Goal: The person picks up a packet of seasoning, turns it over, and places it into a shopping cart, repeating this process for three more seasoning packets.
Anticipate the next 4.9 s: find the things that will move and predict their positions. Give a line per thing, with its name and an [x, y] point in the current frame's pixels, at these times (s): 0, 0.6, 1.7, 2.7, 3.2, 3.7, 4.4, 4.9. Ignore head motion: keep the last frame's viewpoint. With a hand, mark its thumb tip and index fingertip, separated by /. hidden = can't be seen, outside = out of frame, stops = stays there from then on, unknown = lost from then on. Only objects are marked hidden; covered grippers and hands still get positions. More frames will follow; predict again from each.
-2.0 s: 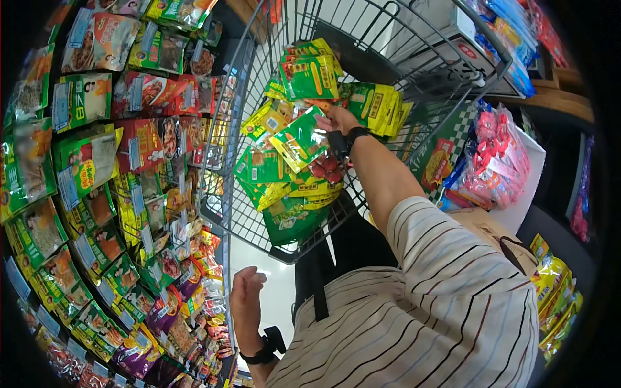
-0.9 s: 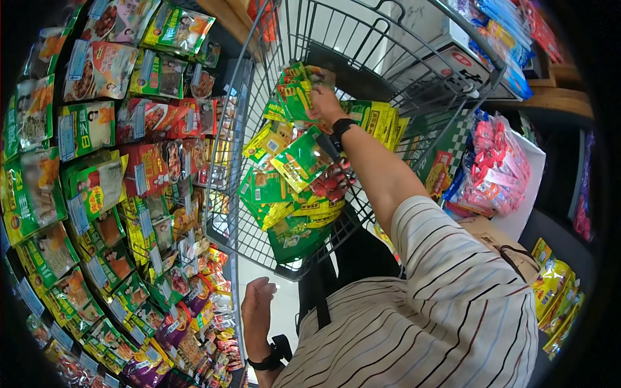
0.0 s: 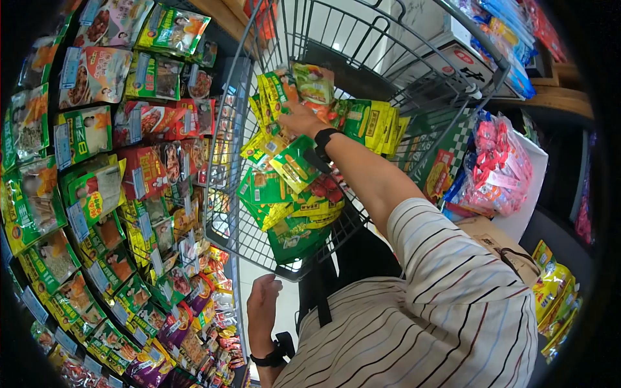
light green marinade packet with chicken picture: [314, 83] [312, 81] [309, 80] [188, 320] outside outside outside outside
left hand: [273, 285]/[274, 278] [271, 284]/[272, 276] [272, 282]/[272, 275] [212, 292]/[200, 251] [164, 349]/[158, 332] [165, 371]/[156, 355] [159, 374]/[150, 358] outside/[141, 372]
right hand: [279, 118]/[283, 102] [310, 105]/[311, 86] [318, 93]/[321, 92] [237, 259]/[237, 245] [174, 354]/[164, 347] [160, 371]/[161, 366] [162, 380]/[147, 366] outside/[137, 376]

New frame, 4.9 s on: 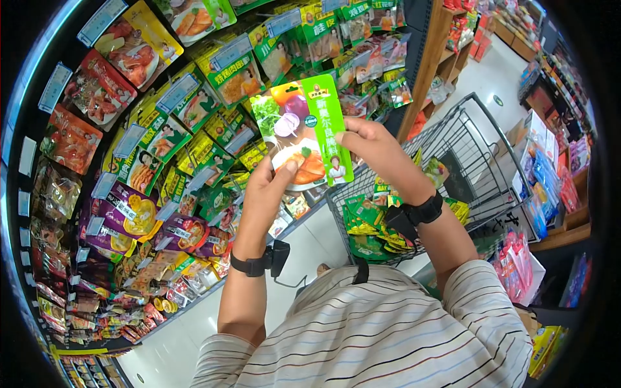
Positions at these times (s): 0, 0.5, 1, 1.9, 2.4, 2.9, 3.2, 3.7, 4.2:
light green marinade packet with chicken picture: [303, 133] [287, 105] [281, 58] [286, 52] [201, 39] [175, 33] [175, 28] [135, 73] [120, 102]
left hand: [296, 163]/[296, 147] [279, 138]/[276, 122] [271, 91]/[268, 84] [261, 73]/[263, 79] [181, 52]/[194, 48] [161, 42]/[166, 50] [158, 35]/[168, 41] [144, 72]/[170, 60] [140, 96]/[174, 75]
right hand: [337, 139]/[324, 134] [327, 105]/[316, 105] [322, 67]/[306, 69] [325, 61]/[306, 59] [244, 30]/[245, 41] outside [205, 14]/[211, 18] [112, 72]/[131, 76] [162, 208]/[126, 189]

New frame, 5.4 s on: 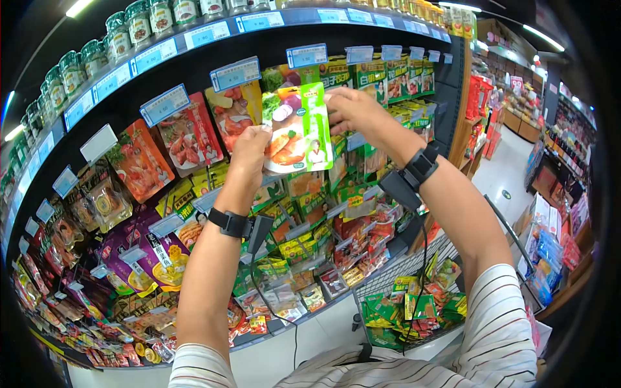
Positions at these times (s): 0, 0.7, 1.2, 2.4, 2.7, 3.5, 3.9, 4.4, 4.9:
light green marinade packet with chicken picture: [297, 128] [302, 119] [306, 99] [285, 88] [281, 86] hidden hidden hidden hidden
left hand: [269, 128]/[271, 130] [284, 116]/[278, 116] [285, 100]/[282, 97] [280, 109]/[269, 105] [284, 116]/[272, 109] [351, 269]/[354, 267] [366, 309]/[366, 307] [397, 303]/[395, 306] [419, 297]/[414, 302]
right hand: [325, 96]/[319, 102] [342, 44]/[334, 43] [340, 44]/[332, 41] [286, 113]/[281, 93] [275, 111]/[280, 106] [364, 266]/[359, 263] [397, 311]/[393, 312] [452, 293]/[450, 293] [492, 281]/[489, 284]

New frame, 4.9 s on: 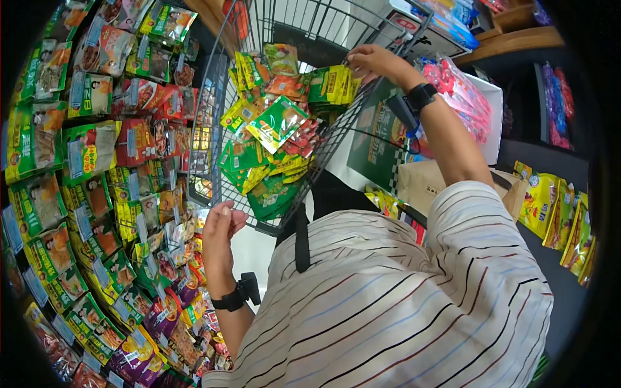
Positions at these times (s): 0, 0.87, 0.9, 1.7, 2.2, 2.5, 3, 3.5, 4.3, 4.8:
green seasoning packet with yellow edge: [278, 123] [278, 123] [278, 123] [265, 125] [251, 127] stops
left hand: [225, 207]/[232, 203] [238, 202]/[246, 200] [238, 201]/[246, 200] [238, 199]/[248, 202] [236, 195]/[246, 198] [237, 191]/[247, 195] [240, 193]/[249, 195] [234, 199]/[246, 202] [230, 219]/[240, 218] [221, 234]/[231, 230]
right hand: [350, 57]/[348, 60] [302, 81]/[308, 85] [301, 86]/[307, 87] [290, 127]/[295, 125] [283, 132]/[288, 133] [302, 127]/[304, 124] [303, 128]/[305, 125] [300, 102]/[297, 104] [306, 97]/[305, 98] [306, 97]/[306, 99]

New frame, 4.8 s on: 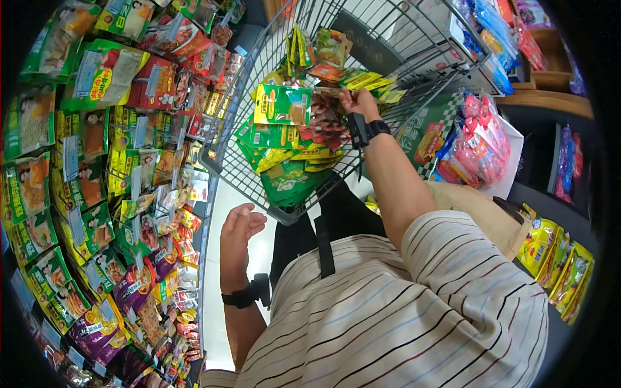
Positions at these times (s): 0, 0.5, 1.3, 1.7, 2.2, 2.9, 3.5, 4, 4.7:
white frying powder pouch: [332, 93] [334, 86] [140, 177] [139, 223] [145, 241] [197, 268] [259, 285] [256, 294] [210, 267]
thick stack of green and yellow seasoning packets: [372, 85] hidden hidden hidden [360, 101] stops
left hand: [243, 209]/[253, 207] [236, 205]/[245, 197] [186, 227]/[166, 196] [138, 263]/[144, 243] [145, 276]/[151, 257] [212, 296]/[199, 275] [262, 306]/[251, 291] [259, 310]/[252, 299] [211, 281]/[217, 275]
right hand: [354, 90]/[354, 92] [360, 110]/[353, 105] [125, 274]/[128, 268] [145, 231]/[151, 200] [159, 262]/[154, 243] [217, 279]/[214, 272] [267, 283]/[275, 276] [256, 288]/[256, 284] [212, 255]/[214, 251]

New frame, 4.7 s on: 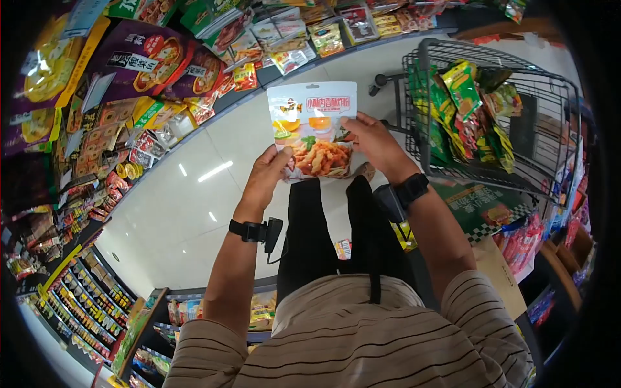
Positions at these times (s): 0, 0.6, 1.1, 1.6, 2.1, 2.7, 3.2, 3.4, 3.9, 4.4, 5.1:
white frying powder pouch: [313, 130] [273, 109] [277, 98] [267, 108] [261, 107] [261, 111] [270, 109] [276, 110] [279, 113] [277, 113] [277, 118]
left hand: [290, 149]/[294, 148] [253, 110]/[258, 114] [264, 106]/[267, 109] [261, 102]/[288, 99] [256, 105]/[289, 100] [252, 111]/[285, 107] unknown
right hand: [344, 120]/[338, 119] [288, 101]/[286, 103] [295, 83]/[288, 85] [278, 133]/[272, 117] [291, 138]/[284, 131] [308, 115]/[303, 112] [303, 120]/[306, 117] [307, 119]/[308, 118] [308, 123]/[310, 121] [308, 124]/[312, 121] [271, 116]/[280, 106]

